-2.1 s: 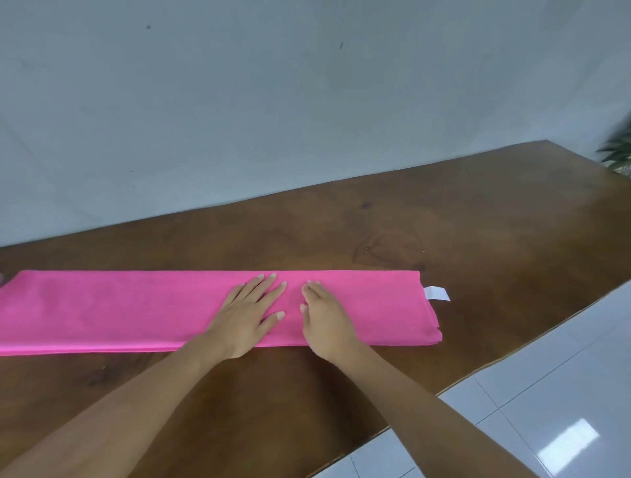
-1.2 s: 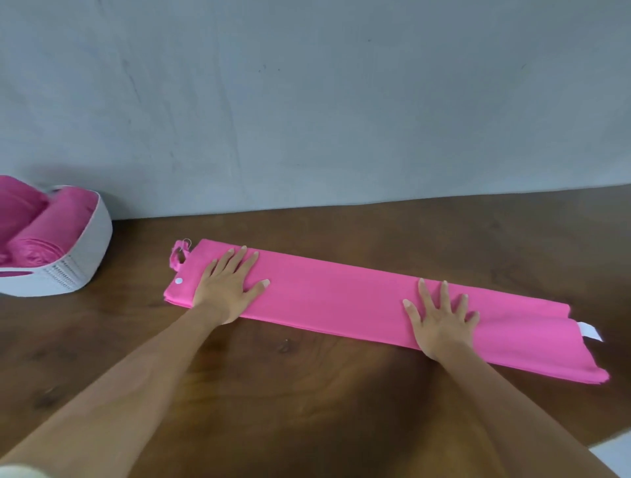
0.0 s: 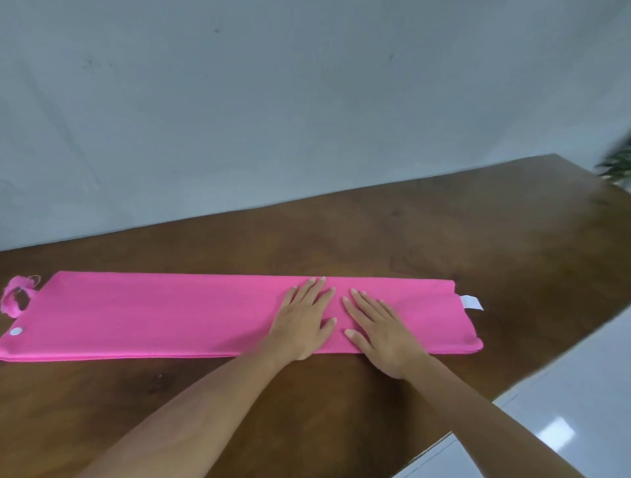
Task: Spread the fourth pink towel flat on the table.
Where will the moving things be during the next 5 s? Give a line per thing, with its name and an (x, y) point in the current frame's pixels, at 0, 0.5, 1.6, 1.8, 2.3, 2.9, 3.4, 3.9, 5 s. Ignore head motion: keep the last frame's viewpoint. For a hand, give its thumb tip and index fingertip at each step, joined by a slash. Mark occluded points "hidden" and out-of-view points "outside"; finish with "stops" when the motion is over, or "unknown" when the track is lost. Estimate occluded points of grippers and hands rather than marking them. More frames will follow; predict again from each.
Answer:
left hand: (336, 314)/(333, 283) (342, 312)/(335, 277) (344, 340)/(313, 316) (344, 356)/(311, 333) (370, 389)/(327, 371) (438, 372)/(382, 383) (480, 315)/(455, 313) (473, 309)/(464, 308) (474, 321)/(474, 330)
right hand: (347, 328)/(346, 295) (418, 312)/(411, 278) (438, 313)/(425, 285) (436, 312)/(423, 280) (439, 310)/(424, 280) (437, 314)/(419, 277) (478, 294)/(467, 281) (481, 279)/(455, 291) (464, 303)/(459, 297)

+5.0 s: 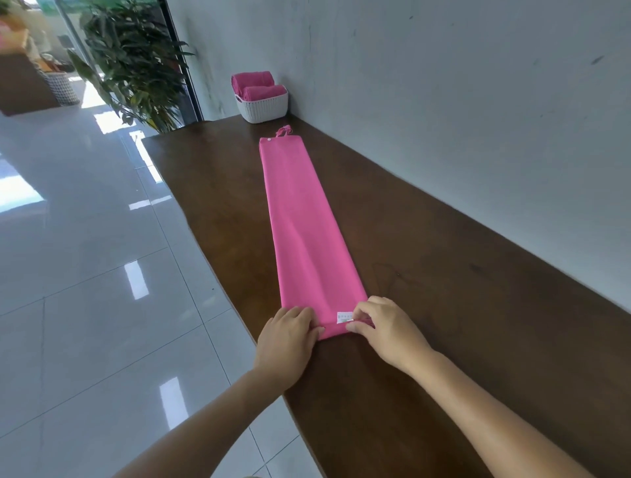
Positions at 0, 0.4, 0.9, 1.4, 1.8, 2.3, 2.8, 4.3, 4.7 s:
left hand: (323, 322)/(316, 327) (316, 331)/(315, 326) (309, 339)/(306, 333) (308, 324)/(302, 327) (302, 310)/(292, 318) (310, 321)/(310, 321) (298, 314)/(299, 320) (297, 311)/(289, 312) (299, 325)/(291, 309)
right hand: (347, 320)/(356, 320) (357, 319)/(352, 311) (356, 335)/(355, 327) (359, 320)/(355, 315) (354, 300)/(361, 300) (357, 316)/(357, 310) (354, 307)/(352, 305) (336, 309)/(337, 310) (334, 296)/(345, 293)

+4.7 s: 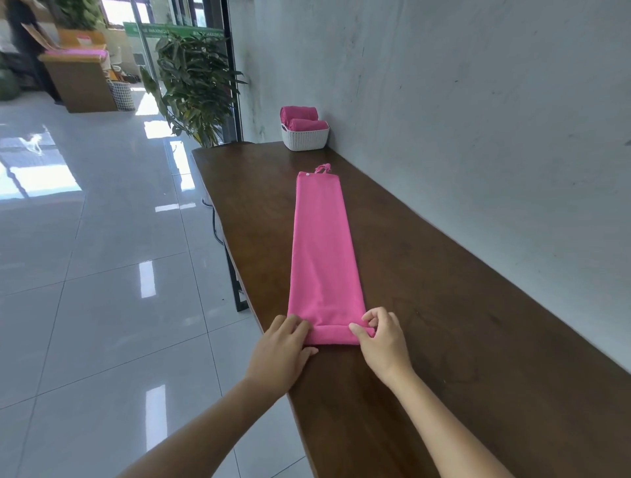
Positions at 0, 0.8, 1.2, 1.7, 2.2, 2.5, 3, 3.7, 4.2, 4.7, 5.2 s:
left hand: (316, 345)/(310, 328) (310, 333)/(300, 338) (313, 326)/(307, 324) (304, 321)/(308, 317) (305, 307)/(306, 308) (309, 313)/(306, 301) (309, 294)/(303, 296) (303, 284)/(305, 275) (302, 269)/(298, 269) (300, 251)/(298, 250) (297, 248)/(294, 252)
right hand: (354, 323)/(365, 321) (353, 338)/(358, 338) (352, 324)/(366, 330) (354, 331)/(362, 321) (353, 308)/(366, 310) (354, 298)/(364, 311) (351, 296)/(360, 296) (349, 271)/(361, 286) (345, 274)/(350, 276) (341, 254)/(360, 274) (336, 248)/(344, 248)

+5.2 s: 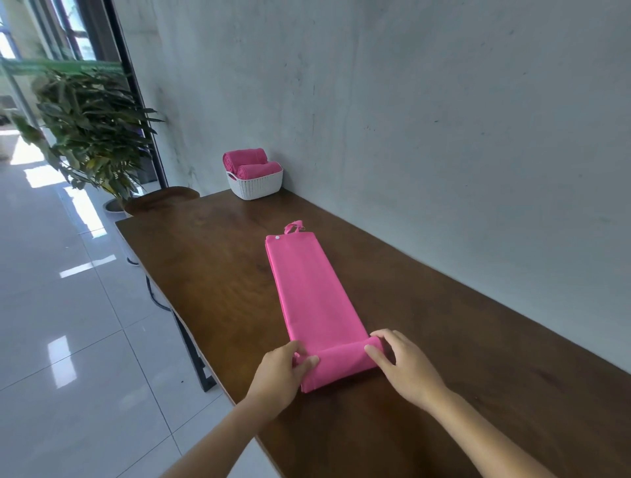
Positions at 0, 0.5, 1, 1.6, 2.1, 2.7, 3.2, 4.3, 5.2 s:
left hand: (316, 355)/(309, 357) (309, 332)/(300, 344) (323, 343)/(311, 335) (314, 336)/(304, 338) (314, 354)/(299, 320) (302, 329)/(293, 331) (297, 335)/(292, 317) (297, 354)/(286, 317) (296, 318)/(284, 322)
right hand: (367, 344)/(369, 335) (363, 326)/(369, 336) (365, 318)/(367, 324) (353, 350)/(361, 330) (345, 324)/(355, 318) (342, 347)/(348, 329) (342, 318)/(345, 312) (336, 312)/(349, 324) (341, 325)/(343, 330)

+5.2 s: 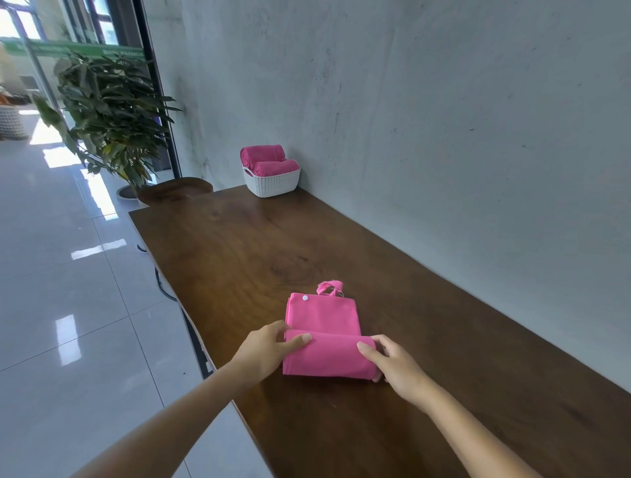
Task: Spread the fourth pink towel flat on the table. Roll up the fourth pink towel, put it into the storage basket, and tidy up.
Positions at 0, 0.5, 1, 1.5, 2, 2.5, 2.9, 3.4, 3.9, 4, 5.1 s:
pink towel with loop strap: (327, 341) (327, 341) (327, 341) (327, 341) (327, 341) (327, 341) (327, 341) (338, 347) (300, 359) (295, 356) (287, 368)
left hand: (312, 332)/(297, 333) (311, 357)/(309, 319) (314, 359)/(309, 341) (315, 344)/(307, 325) (333, 368)/(333, 331) (336, 375)/(335, 350) (354, 394)/(354, 330) (361, 377)/(333, 315) (331, 348)/(302, 313) (325, 342)/(297, 308) (321, 332)/(292, 311)
right hand: (359, 341)/(359, 346) (356, 332)/(360, 325) (353, 361)/(359, 342) (357, 339)/(360, 351) (349, 355)/(360, 331) (357, 381)/(368, 360) (363, 339)/(372, 358) (381, 301)/(354, 326) (338, 349)/(331, 353) (333, 361)/(328, 362) (361, 331)/(357, 312)

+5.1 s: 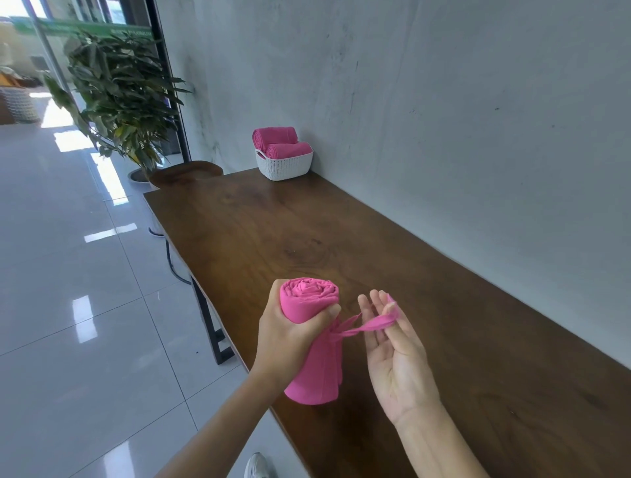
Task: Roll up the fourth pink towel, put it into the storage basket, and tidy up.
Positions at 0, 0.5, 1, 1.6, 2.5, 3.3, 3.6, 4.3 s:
pink towel with loop strap: (314, 341) (274, 336) (234, 259) (208, 210) (117, 176) (127, 152) (174, 129) (258, 93)
left hand: (342, 310)/(312, 289) (293, 286)/(314, 279) (280, 281)/(291, 269) (237, 275)/(247, 252) (164, 234)/(173, 211) (172, 196)/(173, 180) (206, 170)/(206, 155) (283, 121)/(272, 117)
right hand: (382, 310)/(377, 292) (293, 298)/(323, 249) (279, 274)/(307, 234) (253, 235)/(269, 225) (192, 214)/(208, 206) (243, 226)/(244, 225) (264, 215)/(273, 212) (264, 205)/(278, 204)

